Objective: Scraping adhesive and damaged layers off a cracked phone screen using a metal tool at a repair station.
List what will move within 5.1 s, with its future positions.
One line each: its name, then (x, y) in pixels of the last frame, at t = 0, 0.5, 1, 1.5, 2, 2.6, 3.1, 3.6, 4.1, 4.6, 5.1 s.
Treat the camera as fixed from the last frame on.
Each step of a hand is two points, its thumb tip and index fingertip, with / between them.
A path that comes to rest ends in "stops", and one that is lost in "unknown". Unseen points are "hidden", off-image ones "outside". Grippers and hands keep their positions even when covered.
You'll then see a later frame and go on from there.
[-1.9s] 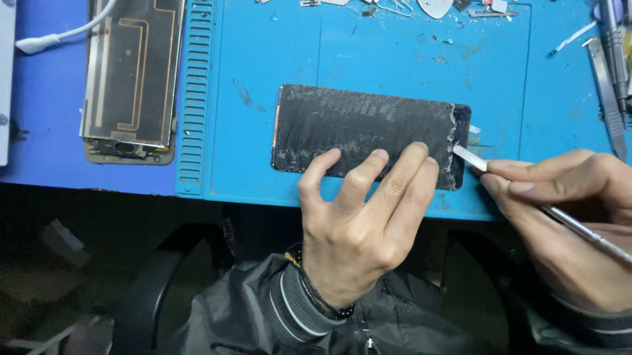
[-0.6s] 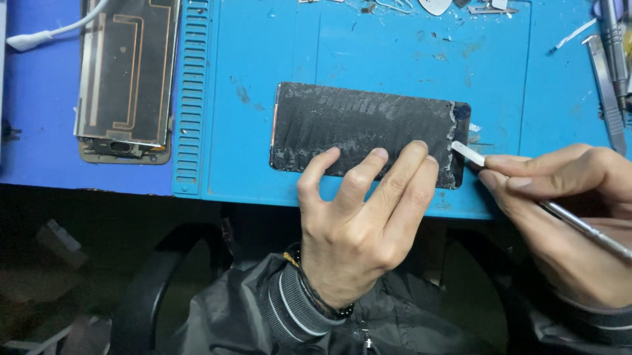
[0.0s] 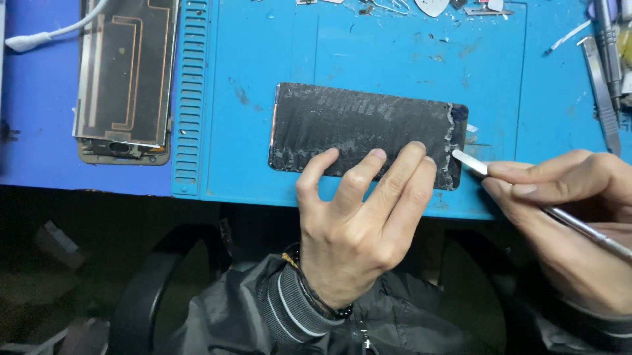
metal scraper knife with flat blade: (551, 211) (547, 211) (552, 212) (557, 209) (560, 211) (597, 110) (575, 144) (563, 159) (558, 165) (554, 175) (552, 173)
right hand: (496, 195)/(532, 191) (494, 195)/(530, 197) (497, 194)/(534, 198) (499, 192)/(535, 194) (499, 191)/(536, 193) (549, 124)/(570, 88) (523, 145)/(526, 149) (517, 156)/(549, 137) (506, 164)/(547, 151) (500, 164)/(540, 164) (497, 164)/(539, 163)

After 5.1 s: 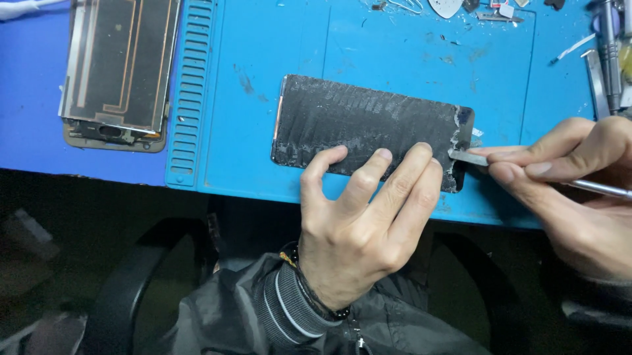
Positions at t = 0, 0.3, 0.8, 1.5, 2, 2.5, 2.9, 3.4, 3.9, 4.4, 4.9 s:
metal scraper knife with flat blade: (563, 180) (559, 178) (563, 188) (558, 194) (554, 198) (554, 202) (550, 202) (563, 209) (545, 227) (544, 222) (546, 221)
left hand: (427, 178)/(432, 160) (428, 176)/(433, 159) (430, 176)/(433, 159) (431, 178)/(434, 164) (427, 181)/(433, 166) (427, 181)/(433, 165) (427, 180)/(433, 165) (436, 186)/(447, 164) (438, 191)/(445, 182) (446, 184)/(456, 177) (447, 187)/(459, 179)
right hand: (505, 169)/(550, 170) (503, 170)/(544, 171) (512, 176)/(526, 175) (499, 179)/(533, 184) (494, 179)/(544, 184) (492, 180)/(544, 186) (492, 179)/(542, 188) (499, 179)/(547, 207) (489, 201)/(527, 234) (490, 197)/(517, 225) (490, 195)/(518, 223)

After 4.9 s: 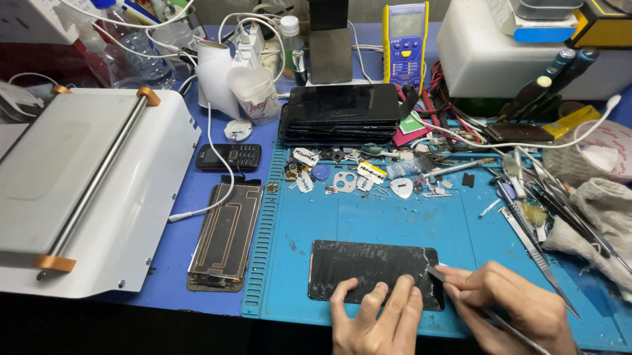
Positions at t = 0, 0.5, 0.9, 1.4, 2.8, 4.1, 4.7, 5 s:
metal scraper knife with flat blade: (492, 316) (493, 320) (490, 321) (487, 316) (496, 324) (492, 333) (491, 323) (533, 306)
left hand: (413, 297)/(418, 290) (415, 297)/(420, 292) (415, 298)/(419, 293) (415, 297)/(418, 293) (414, 305)/(418, 299) (456, 249)/(432, 241) (433, 321)/(410, 250) (425, 311)/(403, 249)
right hand: (451, 302)/(473, 319) (453, 302)/(480, 327) (452, 303)/(480, 330) (449, 303)/(476, 325) (455, 307)/(479, 327) (449, 308)/(465, 320) (457, 308)/(478, 326) (477, 296)/(489, 288)

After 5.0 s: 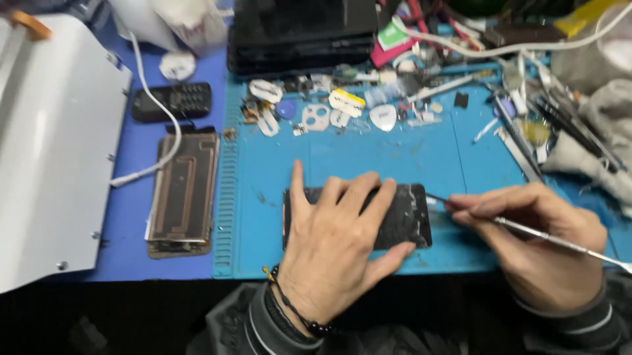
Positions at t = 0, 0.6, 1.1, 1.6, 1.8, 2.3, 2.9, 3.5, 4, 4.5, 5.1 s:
metal scraper knife with flat blade: (528, 231) (489, 262) (512, 267) (516, 268) (499, 265) (489, 265) (488, 273) (492, 274) (491, 273) (494, 272) (487, 269)
left hand: (411, 245)/(388, 180) (394, 270)/(372, 205) (394, 271)/(374, 210) (398, 272)/(376, 210) (399, 271)/(379, 211) (402, 273)/(381, 212) stops
right hand: (467, 224)/(481, 215) (449, 255)/(473, 245) (474, 260)/(472, 260) (486, 266)/(470, 260) (463, 259)/(461, 263) (451, 260)/(474, 257) (446, 259)/(477, 266) (445, 260)/(476, 266) (445, 259)/(476, 267) (446, 262)/(475, 267) (441, 259)/(465, 262)

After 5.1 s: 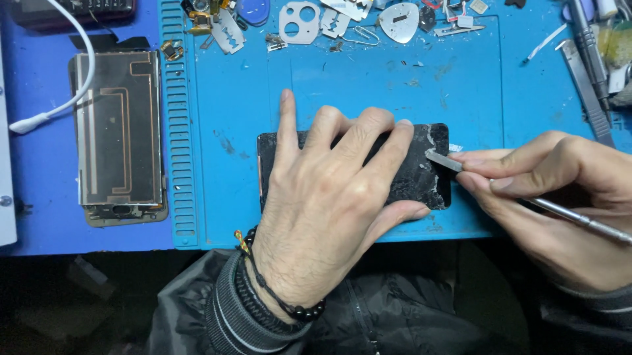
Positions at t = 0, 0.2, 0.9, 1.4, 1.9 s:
right hand: (471, 188)/(509, 193) (473, 191)/(518, 200) (478, 188)/(524, 197) (474, 186)/(523, 198) (475, 187)/(518, 198)

